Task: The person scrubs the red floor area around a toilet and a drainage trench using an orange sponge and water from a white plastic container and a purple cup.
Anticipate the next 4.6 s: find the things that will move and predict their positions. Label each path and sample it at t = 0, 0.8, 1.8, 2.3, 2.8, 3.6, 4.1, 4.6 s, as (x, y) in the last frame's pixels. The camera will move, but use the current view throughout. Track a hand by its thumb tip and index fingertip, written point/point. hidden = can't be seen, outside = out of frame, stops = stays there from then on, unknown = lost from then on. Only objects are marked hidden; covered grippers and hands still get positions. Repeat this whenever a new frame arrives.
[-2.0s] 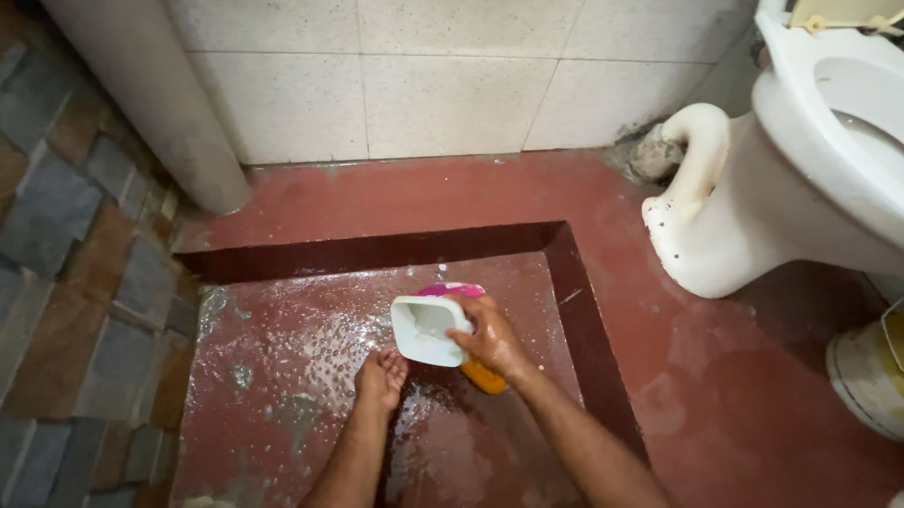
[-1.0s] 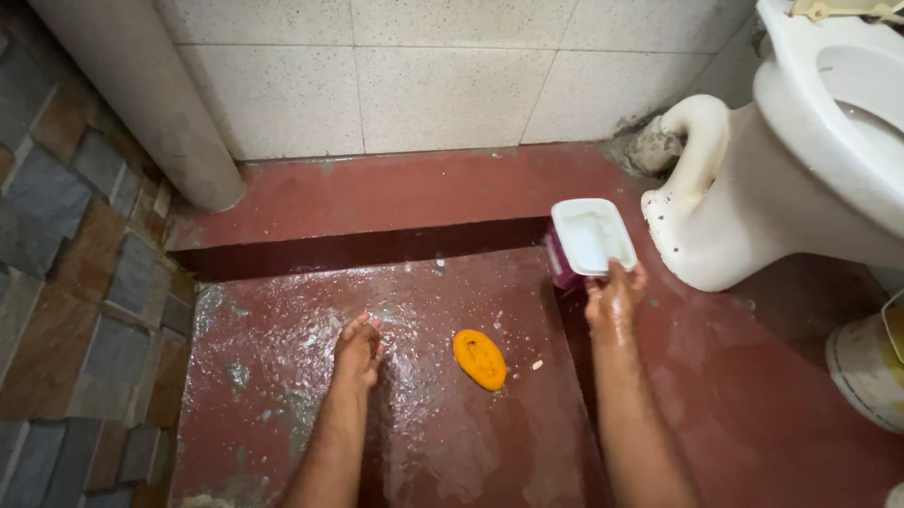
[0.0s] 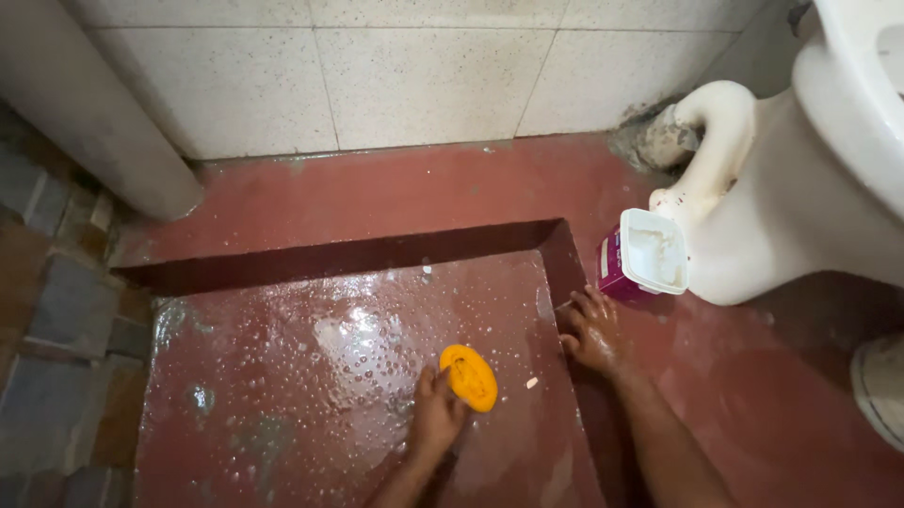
orange oval scrubber: (468, 377) (444, 273) (524, 274) (458, 264) (532, 252) (500, 262) (393, 270) (497, 279)
left hand: (456, 400)/(449, 368) (431, 304)/(405, 284) (505, 299)/(499, 279) (449, 310)/(439, 283) (523, 290)/(522, 267) (507, 316)/(503, 288) (388, 302)/(355, 288) (482, 323)/(461, 294)

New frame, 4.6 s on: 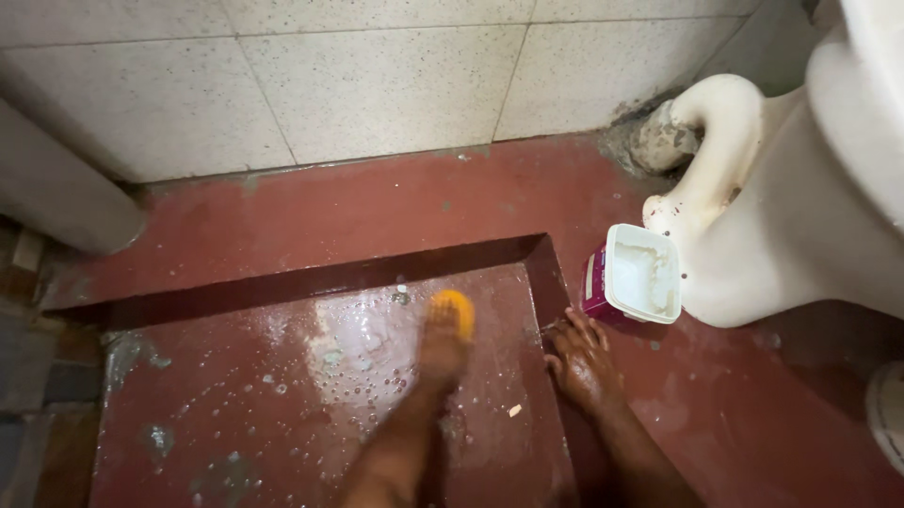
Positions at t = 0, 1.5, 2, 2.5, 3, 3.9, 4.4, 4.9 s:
orange oval scrubber: (451, 316) (241, 341) (420, 318) (203, 385) (247, 326) (145, 348) (136, 477) (389, 343)
left hand: (457, 340)/(436, 309) (292, 332)/(241, 326) (450, 353)/(433, 315) (260, 381)/(209, 369) (283, 343)/(253, 312) (176, 371)/(155, 334) (182, 453)/(138, 453) (356, 354)/(342, 324)
right hand: (545, 357)/(550, 329) (542, 351)/(553, 324) (545, 350)/(558, 319) (401, 363)/(426, 317) (384, 380)/(414, 320) (393, 381)/(419, 322) (393, 379)/(419, 322) (397, 373)/(422, 323)

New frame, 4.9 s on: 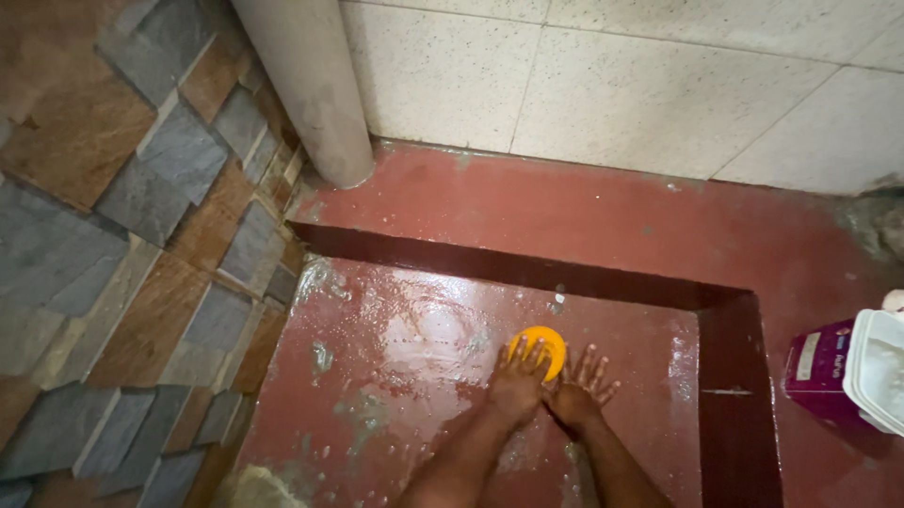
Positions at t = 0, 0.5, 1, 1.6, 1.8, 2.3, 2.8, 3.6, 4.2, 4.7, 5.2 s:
orange oval scrubber: (537, 354) (354, 320) (451, 340) (471, 343) (604, 354) (487, 315) (675, 343) (604, 326) (626, 329) (622, 349) (444, 373)
left hand: (504, 353)/(496, 321) (379, 328)/(359, 306) (448, 370)/(442, 339) (451, 369)/(445, 344) (465, 392)/(443, 345) (463, 399)/(426, 348) (469, 403)/(430, 351) (469, 402)/(429, 349) (471, 405)/(430, 352) (473, 410)/(433, 356) (430, 366)/(423, 346)
right hand: (534, 385)/(570, 345) (537, 388)/(574, 344) (512, 361)/(538, 334) (450, 375)/(466, 346) (565, 374)/(596, 347) (465, 349)/(479, 331) (636, 352)/(670, 331) (573, 336)/(579, 309) (579, 338)/(602, 308) (584, 363)/(615, 335) (467, 386)/(492, 350)

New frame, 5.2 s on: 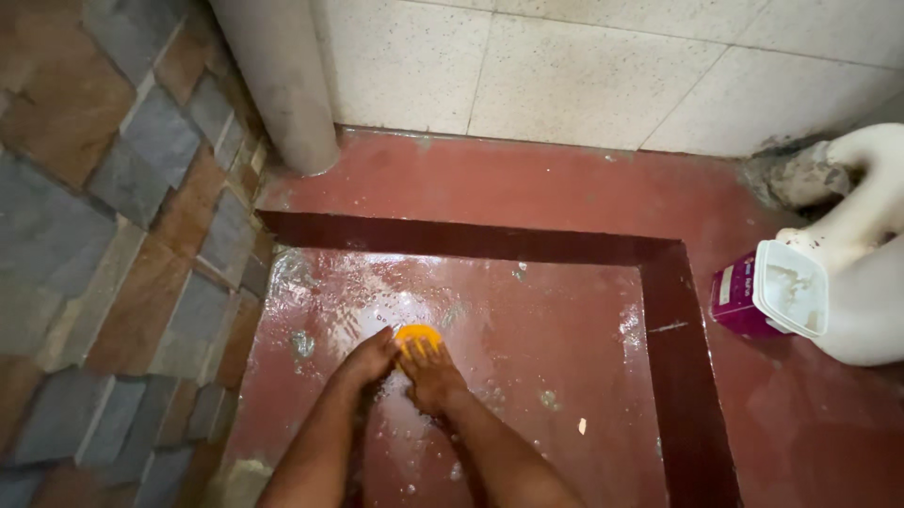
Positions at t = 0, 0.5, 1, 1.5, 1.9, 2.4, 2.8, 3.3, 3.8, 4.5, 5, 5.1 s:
orange oval scrubber: (417, 346) (568, 374) (417, 351) (282, 344) (306, 321) (414, 280) (444, 280) (354, 295) (400, 297) (489, 322) (566, 295) (621, 294)
left hand: (402, 342)/(393, 324) (407, 355)/(404, 333) (446, 368)/(436, 340) (327, 349)/(298, 328) (357, 321)/(321, 309) (437, 303)/(422, 275) (473, 302)/(451, 276) (386, 311)/(359, 291) (439, 316)/(408, 295) (460, 399)/(434, 330) (454, 394)/(436, 328) (455, 394)/(435, 329)
right hand: (439, 355)/(461, 321) (515, 368)/(548, 353) (481, 348)/(491, 326) (497, 398)/(497, 330) (494, 370)/(497, 331) (495, 369)/(508, 334) (493, 384)/(513, 336) (489, 395)/(512, 337) (490, 393)/(514, 337) (485, 353)/(500, 314) (539, 331)/(551, 299) (573, 312)/(595, 287)

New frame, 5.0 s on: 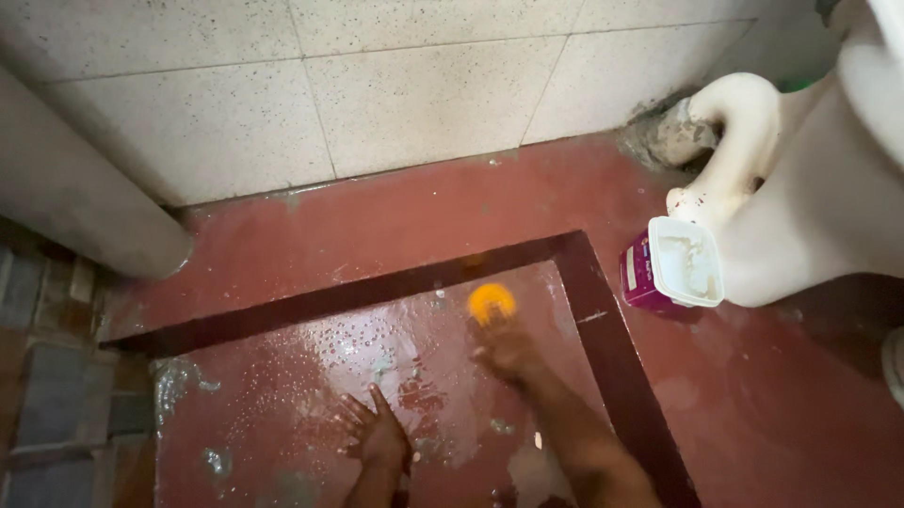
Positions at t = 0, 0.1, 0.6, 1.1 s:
orange oval scrubber: (492, 306) (543, 288) (529, 291) (564, 386)
right hand: (475, 353)/(479, 314) (504, 320)/(517, 288) (496, 321)/(506, 290) (516, 390)/(551, 367)

